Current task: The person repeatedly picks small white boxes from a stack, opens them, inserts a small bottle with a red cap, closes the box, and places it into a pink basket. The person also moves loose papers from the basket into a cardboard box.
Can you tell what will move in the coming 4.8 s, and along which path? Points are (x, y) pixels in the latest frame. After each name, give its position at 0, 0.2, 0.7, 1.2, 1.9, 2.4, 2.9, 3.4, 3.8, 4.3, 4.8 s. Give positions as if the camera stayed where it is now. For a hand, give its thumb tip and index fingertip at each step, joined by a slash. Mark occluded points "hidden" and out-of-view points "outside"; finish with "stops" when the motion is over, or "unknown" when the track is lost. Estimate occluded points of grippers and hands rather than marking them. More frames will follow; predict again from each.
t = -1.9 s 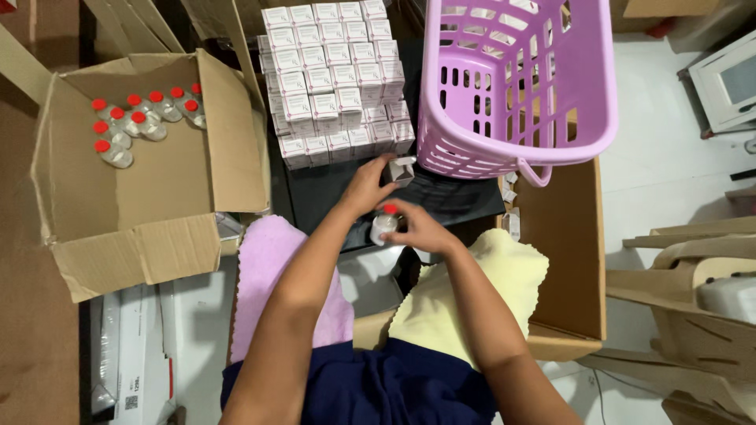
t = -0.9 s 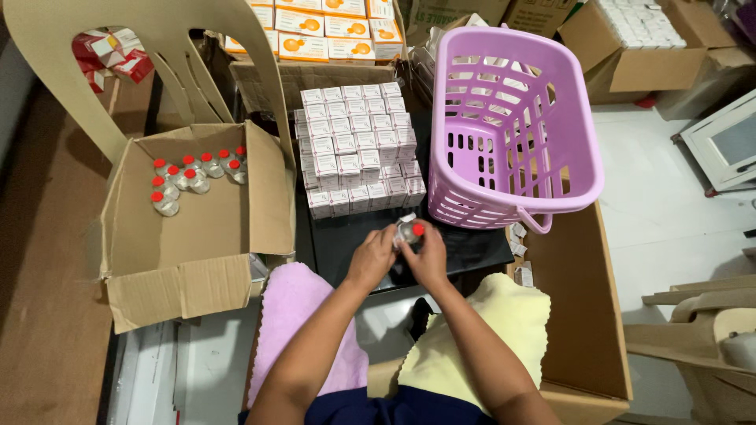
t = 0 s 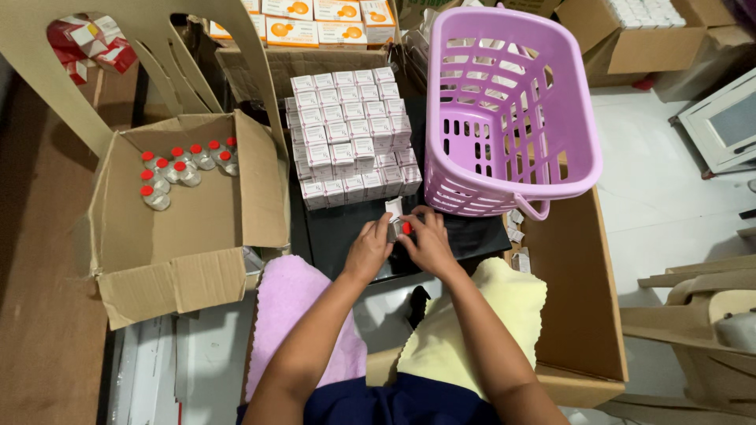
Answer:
small clear bottle with red cap: (403, 229) (403, 232) (396, 231) (388, 226) hidden hidden hidden hidden hidden hidden hidden
small white box: (396, 224) (398, 227) (397, 227) (390, 223) (384, 228) (387, 227) (387, 225) (396, 172) (383, 153) (375, 147) (375, 147)
pink plastic basket: (509, 111) (509, 111) (509, 111) (509, 111) (509, 111) (509, 111) (509, 111) (509, 111) (509, 111) (501, 133) (489, 150)
left hand: (391, 244)/(390, 213) (390, 246)/(392, 216) (389, 244)/(386, 221) (386, 241)/(376, 222) (385, 233)/(368, 203) (381, 235)/(387, 222) (381, 243)/(391, 224) (346, 204)/(330, 179) (346, 201)/(329, 175) (459, 222)/(466, 191) (457, 271)/(472, 259)
right hand: (399, 239)/(402, 220) (404, 240)/(403, 224) (393, 236)/(397, 222) (392, 238)/(391, 228) (393, 232)/(397, 225) (396, 233)/(395, 225) (394, 243)/(393, 224) (398, 185)/(407, 171) (387, 170)/(389, 146) (495, 187)/(497, 186) (483, 184)/(464, 182)

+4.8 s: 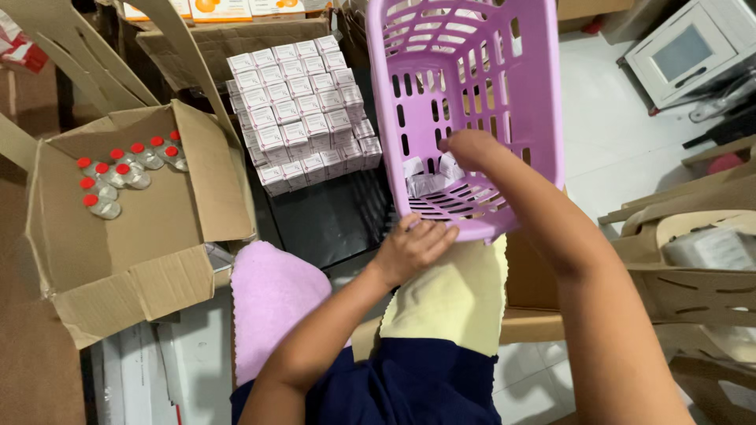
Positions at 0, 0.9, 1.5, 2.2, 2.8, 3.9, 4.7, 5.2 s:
pink plastic basket: (465, 112) (483, 113) (474, 76) (444, 102) stops
folded white paper leaflet: hidden hidden (454, 208) (344, 209) (349, 206) (368, 214) stops
small clear bottle with red cap: (176, 158) (176, 158) (176, 158) (170, 132) (166, 117) (325, 199) stops
left hand: (441, 240)/(455, 227) (443, 239)/(455, 225) (440, 172)/(458, 147) (183, 130)/(183, 123) (156, 118)/(157, 104) (419, 222)/(424, 209) (499, 212)/(508, 199) (512, 215)/(521, 204)
right hand: (462, 150)/(444, 149) (470, 150)/(472, 155) (471, 225)/(470, 221) (340, 217)/(336, 198) (349, 211)/(345, 199) (483, 208)/(481, 207) (474, 252)/(479, 248) (517, 222)/(520, 221)

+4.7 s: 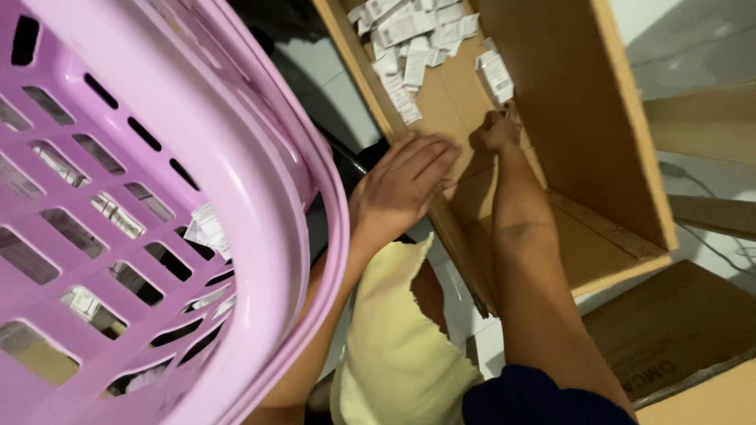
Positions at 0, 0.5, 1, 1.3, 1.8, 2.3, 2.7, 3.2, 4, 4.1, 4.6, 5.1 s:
folded white paper leaflet: outside outside outside outside outside outside outside outside (196, 354) (211, 334) (211, 313) (194, 315)
small white box: (495, 76) (489, 118) outside outside outside outside outside outside outside outside outside outside
left hand: (447, 182)/(454, 148) (469, 198)/(480, 169) outside outside outside outside outside/(94, 418) outside/(74, 415) (125, 396)/(77, 390) (146, 371)/(104, 365) (140, 383)/(88, 382) (174, 340)/(166, 339)
right hand: (478, 132)/(484, 120) (517, 112)/(522, 104) outside outside (103, 409)/(91, 385) (117, 417)/(114, 410) outside outside (199, 334)/(185, 314) (232, 320)/(206, 303) (229, 298)/(224, 290) (220, 303)/(208, 294)

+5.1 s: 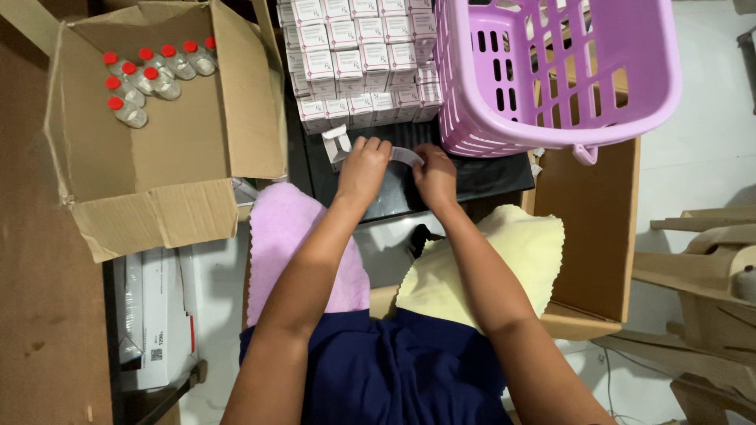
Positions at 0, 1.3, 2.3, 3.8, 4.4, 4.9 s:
small clear bottle with red cap: hidden (405, 160) (409, 144) (407, 157) stops
small white box: (338, 148) (338, 148) (372, 151) (390, 157) (395, 157) (402, 157)
left hand: (387, 159)/(386, 154) (382, 150)/(354, 130) (383, 169)/(387, 136) (390, 174)/(394, 140) stops
right hand: (416, 163)/(416, 153) (394, 167)/(407, 153) (406, 157)/(416, 125) (403, 174)/(403, 142) (405, 174)/(408, 149) (401, 166)/(406, 152)

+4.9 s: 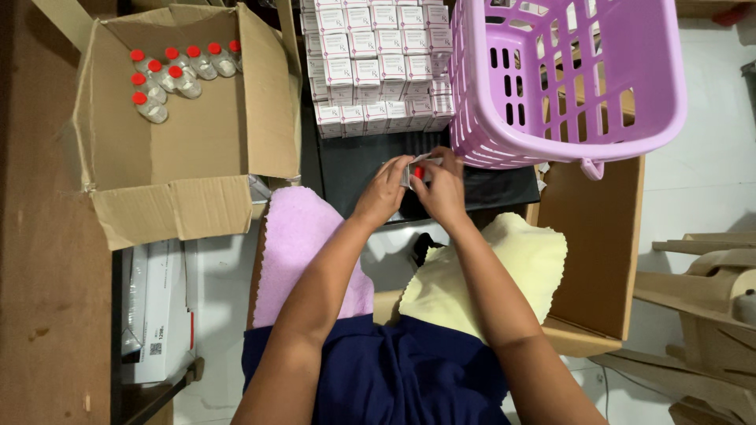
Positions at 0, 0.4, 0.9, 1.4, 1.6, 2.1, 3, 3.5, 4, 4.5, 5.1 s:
pink plastic basket: (563, 74) (563, 74) (563, 74) (563, 74) (563, 74) (563, 74) (594, 43) (600, 41) (579, 65) (591, 107) (584, 114)
small white box: (417, 170) (411, 164) (400, 167) (401, 165) (402, 164) (408, 165) (459, 67) stops
left hand: (402, 188)/(409, 158) (406, 182)/(399, 152) (405, 170)/(397, 157) (409, 177)/(391, 155) (409, 177)/(391, 156) (406, 180)/(401, 155) (462, 88)/(452, 67) (469, 85)/(455, 58) (523, 205)/(518, 173) (505, 243)/(500, 228) (506, 241)/(500, 224)
right hand: (413, 179)/(418, 166) (430, 162)/(437, 152) (413, 165)/(413, 159) (405, 175)/(408, 167) (406, 176)/(408, 168) (418, 162)/(426, 148) (517, 135)/(544, 128) (519, 135)/(547, 127) (550, 201)/(566, 170) (515, 156)/(507, 153) (492, 177)/(485, 145)

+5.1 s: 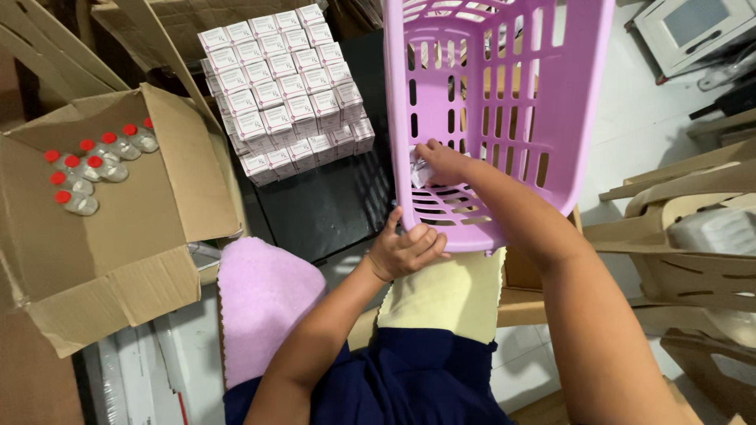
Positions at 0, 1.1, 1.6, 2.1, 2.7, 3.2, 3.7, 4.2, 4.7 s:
pink plastic basket: (490, 118) (495, 118) (493, 123) (502, 119) (472, 82) (490, 76) (467, 54) stops
bunch of folded white paper leaflets: (428, 170) (432, 167) (455, 174) (463, 171) (560, 156) (447, 194) (398, 188) (378, 196) (370, 205)
small clear bottle with red cap: (108, 168) (108, 168) (108, 168) (108, 168) (108, 168) (108, 168) (108, 168) (140, 147) (172, 126)
left hand: (450, 250)/(440, 235) (448, 252)/(441, 238) (448, 251)/(439, 237) (451, 249)/(442, 232) (487, 178)/(472, 157) (446, 160)/(433, 136) (190, 109)/(174, 100) (112, 111)/(113, 107) (151, 141)/(148, 125)
right hand: (430, 186)/(417, 158) (416, 178)/(401, 142) (456, 177)/(434, 161) (459, 172)/(441, 154) (533, 123)/(552, 100) (437, 176)/(446, 160) (397, 172)/(438, 146) (383, 182)/(403, 156) (375, 182)/(384, 165)

